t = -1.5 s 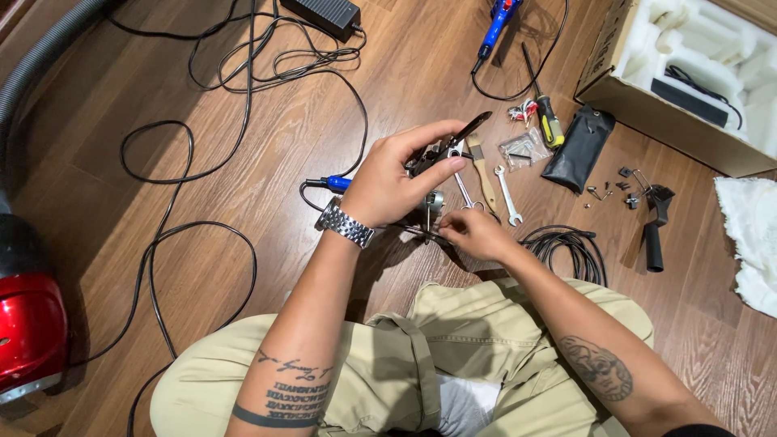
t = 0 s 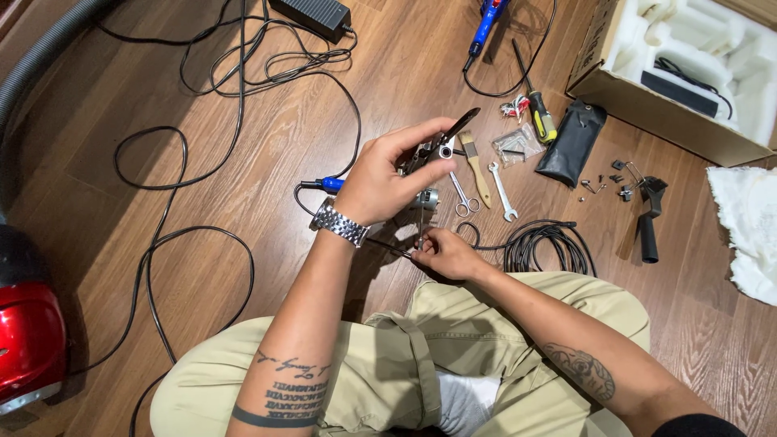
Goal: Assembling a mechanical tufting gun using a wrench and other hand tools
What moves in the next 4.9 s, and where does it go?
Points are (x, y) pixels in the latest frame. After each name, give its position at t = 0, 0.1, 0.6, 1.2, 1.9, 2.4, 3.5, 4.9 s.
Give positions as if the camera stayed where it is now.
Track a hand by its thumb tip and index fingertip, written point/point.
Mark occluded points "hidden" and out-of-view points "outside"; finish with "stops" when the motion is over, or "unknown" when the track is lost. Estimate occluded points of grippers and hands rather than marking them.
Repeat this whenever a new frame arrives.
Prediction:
tufting gun with blue handle: (419, 164) (420, 163) (420, 166) (426, 174) (432, 177) (433, 175) (426, 167) (430, 168)
left hand: (449, 168)/(452, 125) (448, 174)/(453, 123) (443, 174)/(444, 111) (428, 164)/(435, 134) (435, 162)/(441, 149) (434, 167)/(440, 151) (458, 169)/(461, 134) (462, 176)/(461, 124)
right hand: (417, 259)/(424, 251) (415, 258)/(423, 249) (435, 246)/(436, 242) (444, 177)/(466, 109) (442, 175)/(447, 139) (440, 176)/(444, 138) (449, 169)/(447, 133) (464, 203)/(458, 177)

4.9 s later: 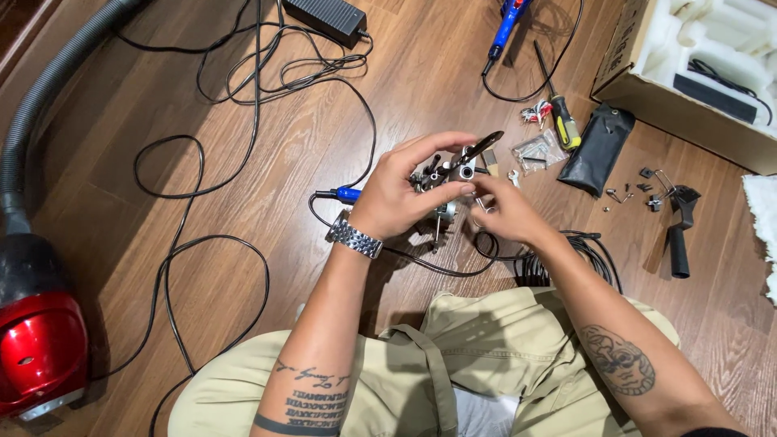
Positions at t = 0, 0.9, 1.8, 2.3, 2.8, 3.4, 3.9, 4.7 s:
tufting gun with blue handle: (439, 180) (441, 178) (453, 175) (459, 172) (460, 173) (458, 178) (456, 182) (455, 185)
left hand: (472, 191)/(471, 139) (468, 184)/(461, 141) (443, 143)/(454, 153) (446, 148)/(466, 153) (446, 151)/(465, 153) (446, 154)/(465, 156) (446, 161)/(472, 153) (443, 162)/(468, 154)
right hand: (475, 213)/(469, 187) (420, 230)/(425, 192) (495, 151)/(456, 150) (452, 156)/(437, 144) (439, 161)/(426, 143) (447, 163)/(434, 140) (449, 168)/(437, 141) (453, 174)/(440, 144)

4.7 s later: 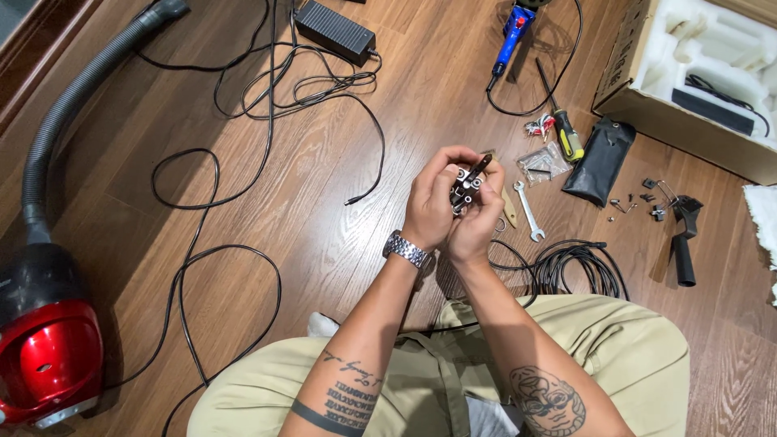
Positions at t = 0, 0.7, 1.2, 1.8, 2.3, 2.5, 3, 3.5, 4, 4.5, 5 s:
tufting gun with blue handle: (464, 191) (460, 193) (460, 196) (451, 190) (440, 190) (441, 192) (441, 202) (449, 206) (435, 206) stops
wire yarn guide with eyelet: (617, 204) (617, 204) (617, 204) (617, 204) (617, 204) (617, 204) (617, 204) (617, 204) (608, 200) (602, 198) (551, 172)
left hand: (453, 168)/(477, 160) (448, 170)/(465, 173) (446, 173)/(459, 175) (454, 184)/(442, 162) (460, 200)/(445, 172) (456, 203)/(452, 170) (445, 206)/(454, 180) (445, 217)/(454, 183) (449, 214)/(444, 185) (446, 211)/(442, 185) (456, 215)/(445, 179)
right hand: (461, 180)/(448, 151) (468, 186)/(458, 153) (469, 190)/(462, 157) (478, 196)/(474, 149) (468, 214)/(460, 153) (478, 214)/(466, 153) (445, 259)/(447, 244) (483, 235)/(482, 231) (597, 206)/(595, 201) (597, 208)/(599, 204) (529, 184)/(525, 172)

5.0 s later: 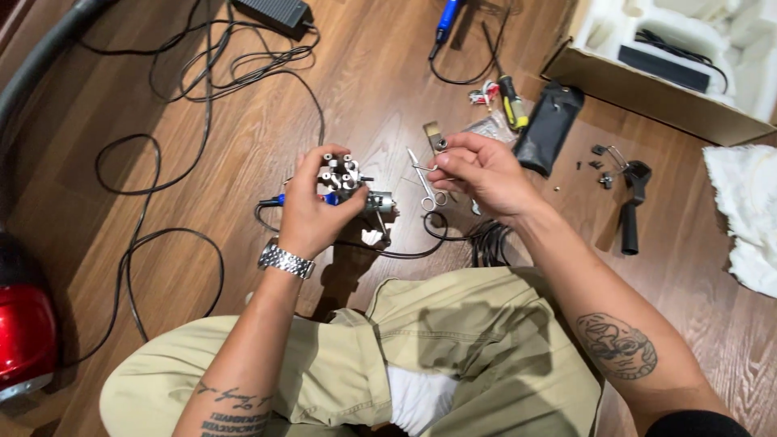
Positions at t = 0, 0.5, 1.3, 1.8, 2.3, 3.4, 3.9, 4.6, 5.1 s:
wire yarn guide with eyelet: (439, 144) (383, 172) (376, 183) (360, 170) (359, 171) (346, 179) (346, 181) (343, 183) (338, 181)
small metal thumb screw: hidden hidden (419, 186) (404, 177) (403, 177) hidden hidden (380, 209) (373, 192)
left hand: (363, 193)/(346, 155) (367, 198)/(342, 159) (366, 190)/(341, 166) (359, 195)/(342, 166) (357, 199)/(354, 173) (358, 198)/(350, 175) stops
right hand: (444, 159)/(444, 145) (392, 170)/(392, 161) (391, 198)/(387, 166) (375, 178)/(368, 158) (373, 178)/(368, 157) (379, 266)/(381, 254) (365, 275)/(359, 270) (373, 213)/(367, 198) (368, 204)/(370, 183)

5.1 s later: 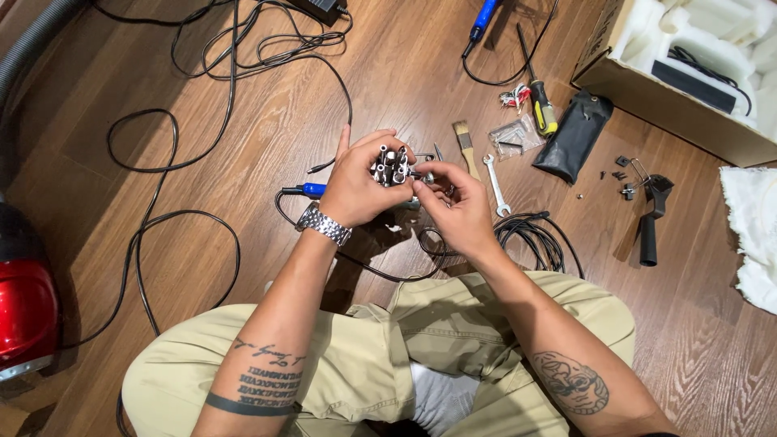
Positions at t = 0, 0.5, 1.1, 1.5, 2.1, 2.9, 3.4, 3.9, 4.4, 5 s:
left hand: (410, 186)/(406, 162) (393, 200)/(399, 152) (388, 199)/(384, 178) (386, 200)/(387, 178) (384, 199)/(386, 177) (416, 181)/(415, 160) stops
right hand: (417, 189)/(420, 169) (413, 181)/(412, 169) (412, 187)/(418, 173) (416, 175)/(421, 173) (411, 177)/(420, 171) (423, 196)/(421, 163) (424, 180)/(421, 164) (430, 177)/(424, 159) (424, 181)/(426, 163) (423, 177)/(431, 172)

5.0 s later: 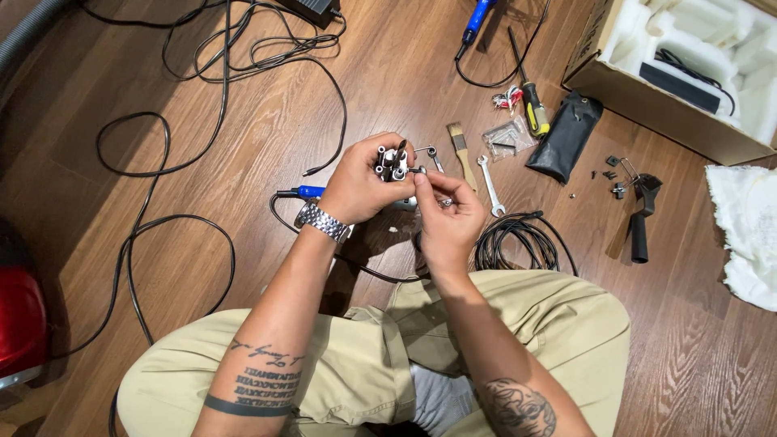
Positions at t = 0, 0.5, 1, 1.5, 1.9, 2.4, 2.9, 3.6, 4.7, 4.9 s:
small metal thumb screw: (420, 170) (429, 171) (428, 168) (425, 170) (434, 170) (438, 167) (438, 167) (433, 172) stops
right hand: (420, 179)/(428, 175) (427, 178)/(439, 173) (426, 180)/(438, 169) (423, 179)/(432, 176) (435, 178)/(443, 174) (435, 175)/(448, 169) (433, 173)/(446, 165) (428, 181)/(441, 173) (434, 185)/(440, 183) (434, 186)/(440, 182)

